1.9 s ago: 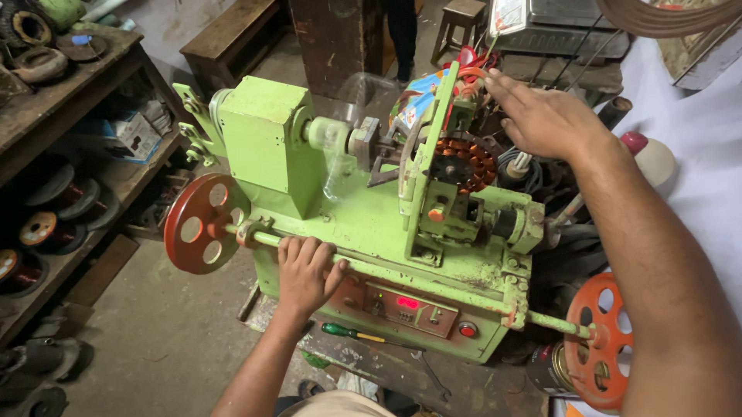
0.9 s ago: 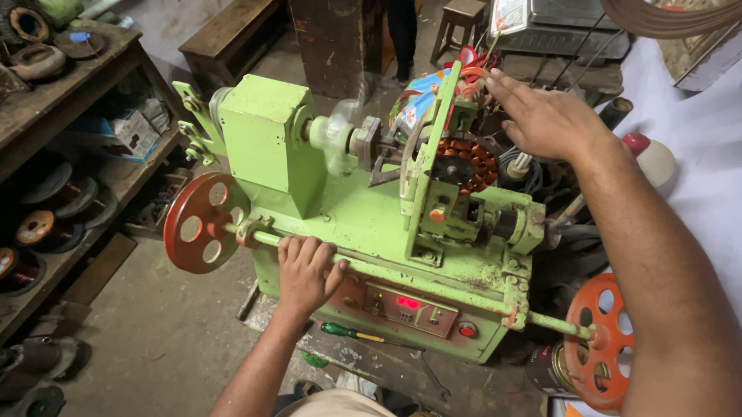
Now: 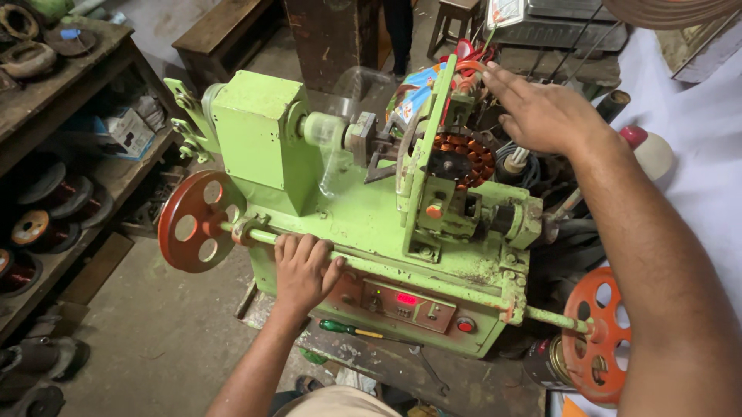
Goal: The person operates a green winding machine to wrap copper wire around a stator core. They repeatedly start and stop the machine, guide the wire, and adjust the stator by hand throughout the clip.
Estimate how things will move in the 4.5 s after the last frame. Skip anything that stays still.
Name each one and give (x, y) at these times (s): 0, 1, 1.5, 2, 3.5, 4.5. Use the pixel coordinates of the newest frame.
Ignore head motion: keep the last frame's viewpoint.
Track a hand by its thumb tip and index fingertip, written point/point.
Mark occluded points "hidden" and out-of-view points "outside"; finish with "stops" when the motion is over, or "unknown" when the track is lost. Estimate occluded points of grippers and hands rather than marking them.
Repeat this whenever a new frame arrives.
perforated metal winding flyer arm: (334, 132) (334, 132) (334, 132) (334, 132) (334, 132) (361, 81)
left hand: (340, 257)/(329, 245) (340, 257)/(329, 245) (340, 257)/(329, 245) (341, 257)/(330, 245) (345, 263)/(328, 256) (350, 100)/(368, 61)
right hand: (508, 118)/(489, 71) (509, 114)/(489, 74) (509, 117)/(489, 76) (509, 116)/(488, 75) (502, 119)/(488, 73) (487, 129)/(462, 111)

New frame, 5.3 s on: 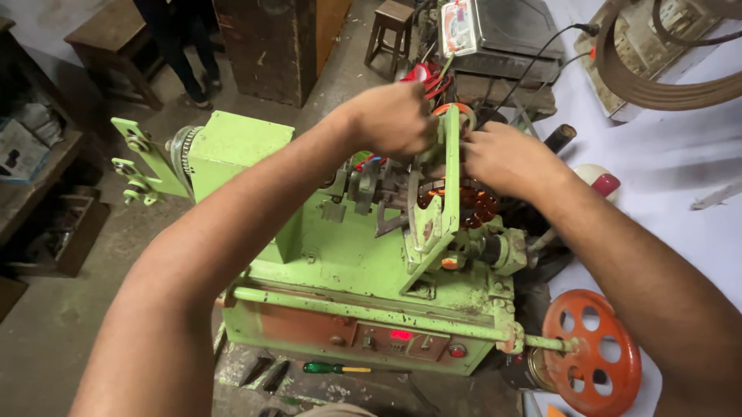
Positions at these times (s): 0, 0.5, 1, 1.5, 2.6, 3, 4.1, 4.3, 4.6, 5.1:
copper-wound stator core: (466, 202) (466, 202) (466, 201) (487, 208) (479, 206) (477, 205) (499, 223) (492, 221) (493, 228) (485, 222)
metal lever with red handle: (603, 186) (603, 186) (609, 240) hidden (583, 358) (583, 358) (622, 370) (640, 339) (649, 292) (623, 193)
perforated metal winding flyer arm: (354, 162) (362, 130) stops
left hand: (418, 141)/(406, 133) (482, 149)/(484, 144) (462, 164)/(465, 165) (454, 173)/(462, 170) (461, 182)/(475, 180) (464, 186)/(473, 180) (517, 203)/(504, 184) (511, 201)/(484, 185) (506, 205)/(489, 184) (501, 199)/(489, 182)
right hand: (482, 169)/(488, 173) (485, 170)/(474, 172) (583, 190)/(593, 207) (516, 222)/(529, 183) (491, 201)/(499, 196) (492, 211)/(494, 207) (588, 335)/(570, 322) (588, 285)/(586, 298) (584, 244)/(587, 257) (557, 162)/(565, 173)

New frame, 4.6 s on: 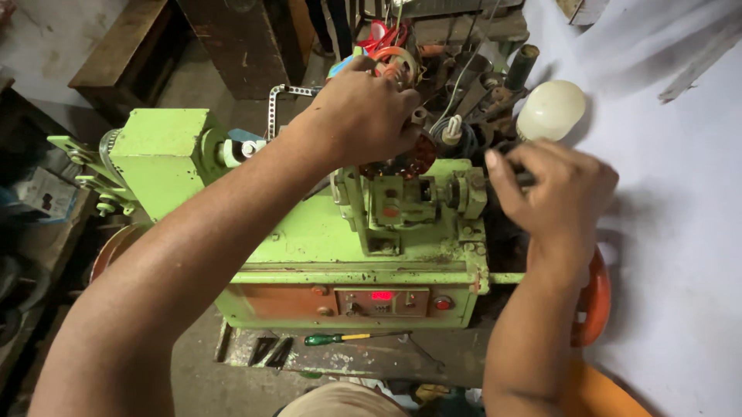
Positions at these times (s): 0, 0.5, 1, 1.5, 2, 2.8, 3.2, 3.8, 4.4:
metal lever with red handle: (554, 185) (532, 88) (514, 81) (544, 96) stops
left hand: (413, 128)/(396, 111) (414, 125)/(401, 110) (343, 222)/(319, 197) (311, 302)/(320, 257) (323, 291)/(316, 260) (315, 282)/(314, 259) stops
right hand: (497, 152)/(512, 167) (471, 74)/(489, 85) (468, 105)/(486, 73) (420, 98)/(384, 35) (417, 106)/(390, 37) (419, 105)/(394, 39) stops

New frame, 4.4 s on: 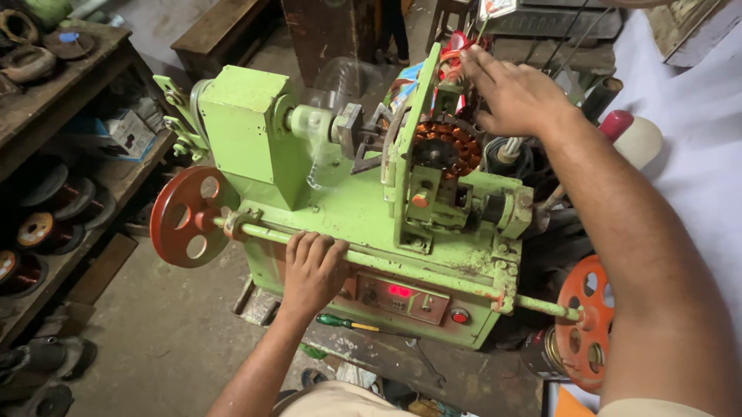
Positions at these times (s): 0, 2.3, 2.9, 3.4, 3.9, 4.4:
left hand: (343, 259)/(343, 242) outside (365, 335)/(357, 328) (319, 251)/(304, 235) (318, 242)/(307, 236) (317, 242)/(308, 237)

